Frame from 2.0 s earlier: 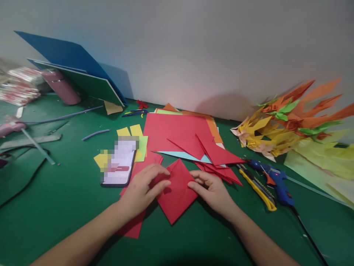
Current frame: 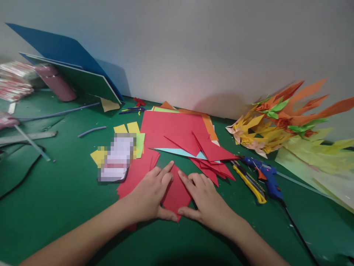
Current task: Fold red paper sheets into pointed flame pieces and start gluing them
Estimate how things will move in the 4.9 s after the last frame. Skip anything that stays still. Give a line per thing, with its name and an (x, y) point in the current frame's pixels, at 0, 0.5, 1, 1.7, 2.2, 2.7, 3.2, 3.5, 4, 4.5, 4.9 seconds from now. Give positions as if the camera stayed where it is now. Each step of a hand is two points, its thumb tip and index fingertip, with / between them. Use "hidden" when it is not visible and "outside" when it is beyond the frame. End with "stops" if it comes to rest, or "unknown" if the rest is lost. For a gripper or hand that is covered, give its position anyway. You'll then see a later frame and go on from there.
small folded red paper piece: (176, 194) (175, 192) (176, 185) (175, 181) (175, 181) (175, 181) (175, 180) (178, 181) (177, 181) (176, 184) (176, 184)
left hand: (177, 225)/(173, 185) (157, 189)/(168, 195) (167, 196)/(170, 196) (161, 181)/(161, 186) (149, 184)/(163, 183) (154, 183)/(164, 187) (163, 183)/(160, 185) (169, 185)/(163, 185) (169, 181)/(168, 187) (164, 181)/(169, 173) (167, 177)/(169, 182)
right hand: (176, 208)/(176, 173) (193, 187)/(178, 183) (186, 196)/(179, 187) (186, 180)/(183, 179) (189, 182)/(183, 181) (190, 182)/(183, 180) (179, 184)/(181, 178) (187, 186)/(183, 176) (183, 182)/(179, 172) (183, 181)/(181, 176) (184, 179)/(182, 181)

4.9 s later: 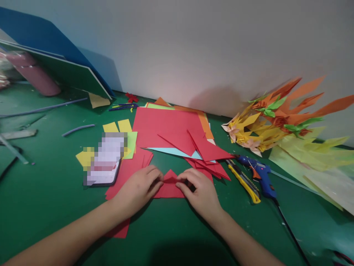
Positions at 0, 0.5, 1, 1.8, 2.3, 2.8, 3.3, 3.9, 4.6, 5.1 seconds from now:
small folded red paper piece: (170, 186) (171, 186) (172, 186) (173, 186) (173, 187) (173, 185) (168, 186) (167, 185) (170, 182) (174, 195)
left hand: (160, 179)/(162, 184) (159, 180)/(162, 187) (164, 181)/(164, 186) (159, 186)/(165, 192) (161, 192)/(167, 194) (160, 204)/(171, 196) (157, 183)/(162, 185) (157, 182)/(161, 187) (160, 186)/(162, 192) (183, 179)/(193, 180)
right hand: (179, 180)/(176, 183) (182, 183)/(177, 188) (182, 183)/(176, 185) (181, 186)/(176, 188) (180, 187)/(176, 189) (186, 187)/(177, 186) (179, 192)/(165, 187) (179, 192)/(164, 187) (177, 193)/(164, 187) (170, 200)/(169, 188)

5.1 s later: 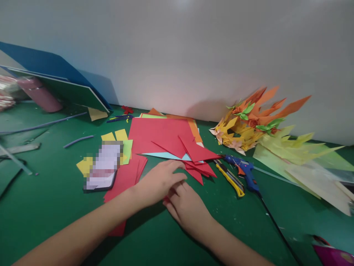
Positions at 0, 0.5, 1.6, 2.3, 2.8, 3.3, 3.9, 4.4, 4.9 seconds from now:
small folded red paper piece: (168, 197) (179, 198) (199, 176) hidden hidden hidden hidden hidden hidden
creased red paper sheet: (197, 151) (197, 151) (197, 151) (196, 152) (189, 163) (174, 190) (169, 186) (163, 200) (156, 189)
left hand: (174, 180)/(184, 180) (197, 181)/(199, 184) (195, 175)/(205, 174) (175, 196)/(185, 198) (152, 189)/(159, 178) (154, 186)/(160, 172) (142, 156)/(151, 161) (152, 182)/(151, 160) unknown
right hand: (164, 202)/(163, 190) (181, 210)/(179, 193) (198, 178)/(196, 182) (196, 164)/(190, 155) (200, 163)/(191, 160) (186, 167)/(182, 168) (182, 171)/(187, 169) (181, 172)/(187, 171) (182, 175)/(173, 167)

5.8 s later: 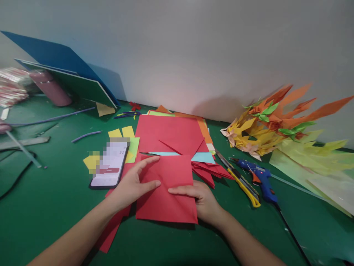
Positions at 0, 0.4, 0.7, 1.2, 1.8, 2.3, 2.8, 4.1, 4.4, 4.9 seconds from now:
creased red paper sheet: (167, 188) (167, 183) (167, 180) (168, 184) (168, 179) (166, 190) (172, 183) (173, 199) stops
left hand: (162, 180)/(161, 158) (163, 180)/(163, 171) (162, 176)/(160, 174) (162, 184)/(163, 169) (163, 187)/(165, 182) (164, 184)/(165, 179) (171, 182)/(165, 184) (167, 178)/(155, 172) (166, 177)/(159, 176) (166, 177)/(159, 176)
right hand: (175, 202)/(167, 191) (178, 192)/(174, 187) (182, 188)/(176, 185) (177, 197)/(172, 183) (180, 183)/(178, 185) (179, 187)/(181, 187) (186, 187)/(174, 178) (169, 196)/(172, 201) (170, 196)/(177, 204) (168, 196)/(177, 205)

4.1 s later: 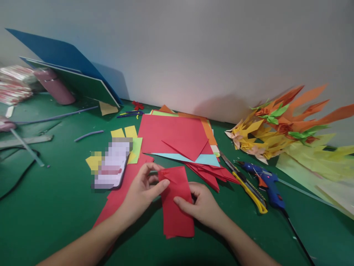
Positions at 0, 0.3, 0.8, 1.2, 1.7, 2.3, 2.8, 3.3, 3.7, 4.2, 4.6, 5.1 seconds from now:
creased red paper sheet: (176, 202) (176, 204) (176, 204) (179, 212) (180, 212) (178, 210) (174, 198) (170, 193) (171, 195) (172, 202) (173, 199) (174, 197)
left hand: (171, 180)/(159, 174) (169, 179)/(162, 178) (169, 180)/(162, 178) (173, 182)/(165, 181) (171, 178)/(158, 168) (173, 176)/(170, 180) (168, 171)/(162, 176) (160, 168)/(149, 170) (162, 173)/(163, 166) (167, 183)/(169, 176) (167, 182)/(163, 191) (165, 184)/(171, 188)
right hand: (172, 198)/(175, 203) (173, 199)/(181, 207) (171, 199)/(180, 208) (178, 188)/(170, 191) (175, 188)/(172, 190) (176, 185)/(171, 182) (173, 190)/(172, 195) (172, 194)/(175, 201) (173, 190)/(174, 199) (179, 181)/(184, 189) (181, 179)/(182, 187) (182, 177)/(183, 185)

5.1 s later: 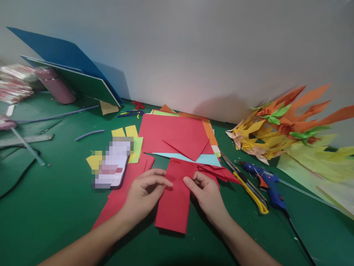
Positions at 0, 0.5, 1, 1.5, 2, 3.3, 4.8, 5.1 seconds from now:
creased red paper sheet: (175, 197) (174, 196) (173, 196) (166, 204) (165, 205) (164, 203) (166, 192) (164, 188)
left hand: (166, 184)/(172, 187) (167, 181)/(172, 181) (165, 180)/(163, 188) (161, 185)/(169, 185) (159, 189)/(168, 186) (158, 197)/(169, 189) (164, 189)/(171, 186) (160, 176)/(164, 177)
right hand: (183, 177)/(184, 185) (184, 178)/(183, 185) (183, 178)/(189, 188) (182, 184)/(184, 173) (177, 190)/(177, 196) (167, 221)/(167, 218) (182, 181)/(180, 167) (183, 190)/(171, 173)

